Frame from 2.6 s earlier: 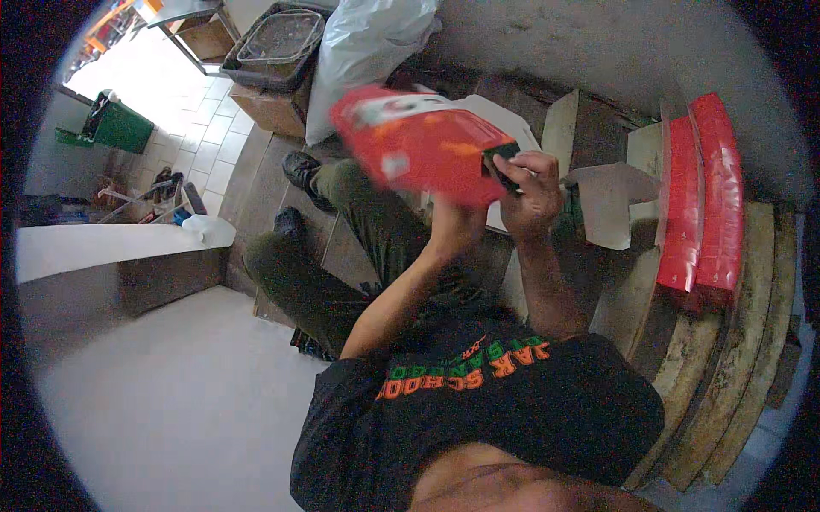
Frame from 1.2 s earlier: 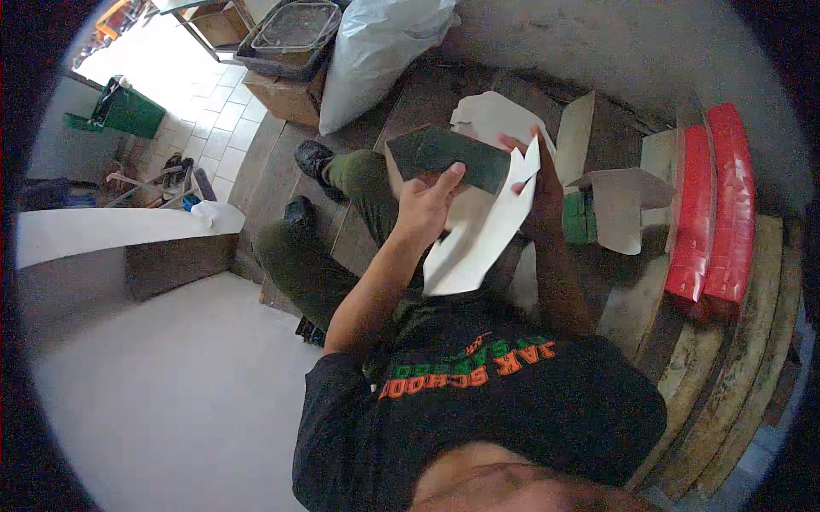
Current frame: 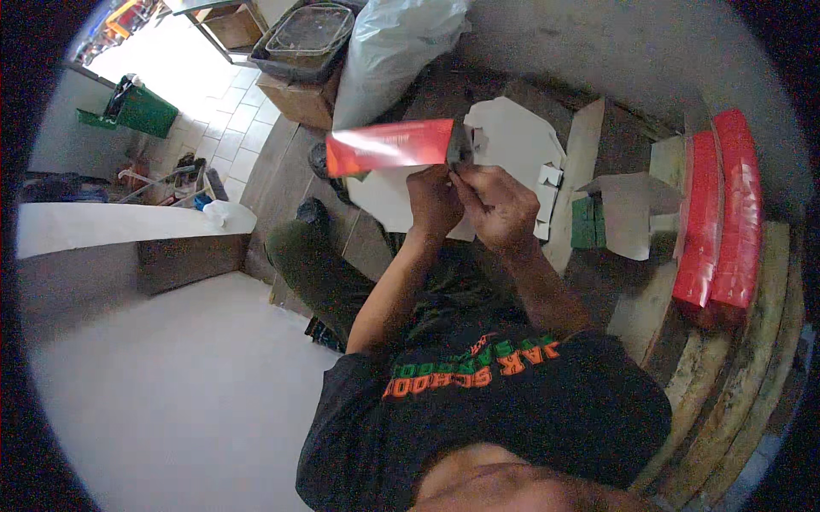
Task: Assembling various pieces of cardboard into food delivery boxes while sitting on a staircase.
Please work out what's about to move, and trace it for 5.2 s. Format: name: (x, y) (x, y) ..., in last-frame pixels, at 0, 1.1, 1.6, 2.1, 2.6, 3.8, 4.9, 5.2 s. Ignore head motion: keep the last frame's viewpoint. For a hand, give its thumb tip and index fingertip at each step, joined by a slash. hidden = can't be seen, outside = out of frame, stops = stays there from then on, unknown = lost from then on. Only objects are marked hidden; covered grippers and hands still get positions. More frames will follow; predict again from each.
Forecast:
red and green cardboard food box: (407, 169) (653, 209) (634, 205) stops
red and green cardboard food box: (512, 147) (512, 147) (512, 147) (506, 162) (518, 149) (448, 129) (435, 175) (497, 150)
left hand: (460, 175)/(458, 173) (590, 260)/(603, 240) (588, 256)/(587, 240) (484, 218)/(485, 193) (496, 191)/(496, 190) (462, 141)/(475, 142) (460, 203)/(468, 183) (434, 189)/(457, 167)
right hand: (457, 184)/(464, 175) (638, 259)/(636, 259) (615, 238)/(617, 237) (618, 227)/(616, 224) (541, 239)/(537, 238) (479, 203)/(495, 146) (503, 187)/(511, 173) (569, 167)/(572, 160)

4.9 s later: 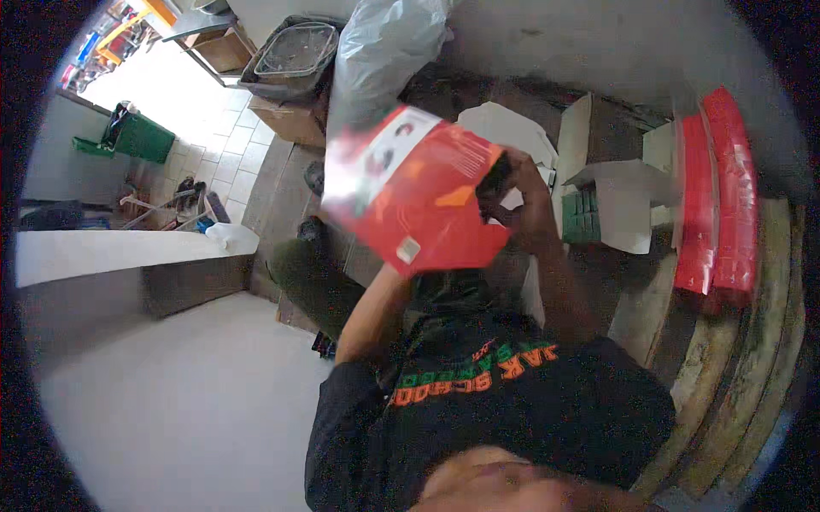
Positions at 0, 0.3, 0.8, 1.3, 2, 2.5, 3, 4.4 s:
red and green cardboard food box: (416, 189) (476, 158) (444, 200) (428, 149) (420, 170) (437, 166) (665, 189) (615, 174)
left hand: (445, 214)/(450, 193) (419, 202)/(438, 179) (428, 169)/(436, 160) (460, 175)/(462, 177) (464, 187)/(461, 186) (480, 182)/(482, 161) (606, 215)/(621, 196) (573, 234)/(575, 223)
right hand: (481, 194)/(489, 180) (550, 167)/(552, 158) (467, 206)/(482, 153) (470, 189)/(478, 151) (468, 183)/(477, 170) (488, 197)/(493, 177) (660, 236)/(672, 219) (593, 222)/(603, 221)

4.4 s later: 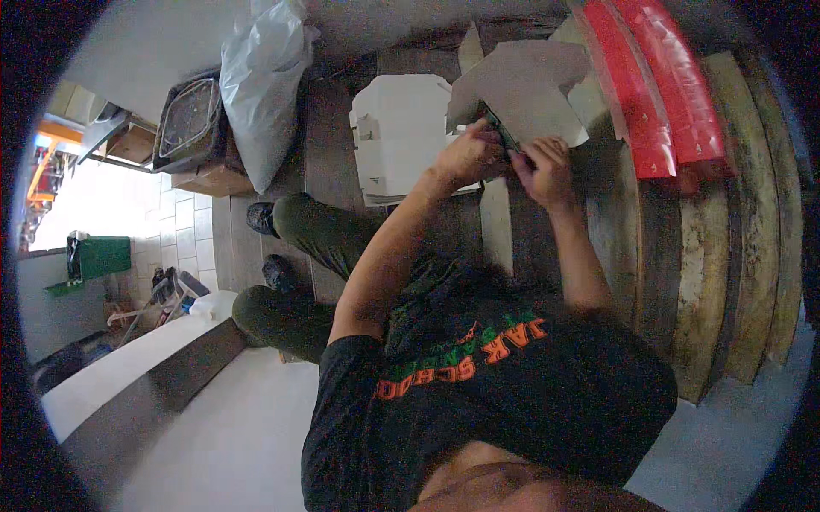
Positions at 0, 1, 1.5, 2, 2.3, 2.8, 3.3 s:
red and green cardboard food box: (523, 92) (540, 124) stops
left hand: (503, 170)/(501, 158) (386, 170)/(367, 151) (385, 170)/(370, 159) (374, 170)/(368, 169) (379, 170)/(367, 168) (392, 153)/(399, 166) (375, 160)/(395, 157)
right hand: (516, 151)/(528, 145) (422, 189)/(418, 167) (428, 169)/(428, 156) (421, 169)/(423, 156) (437, 178)/(433, 170) (456, 163)/(459, 156) (402, 194)/(395, 175)

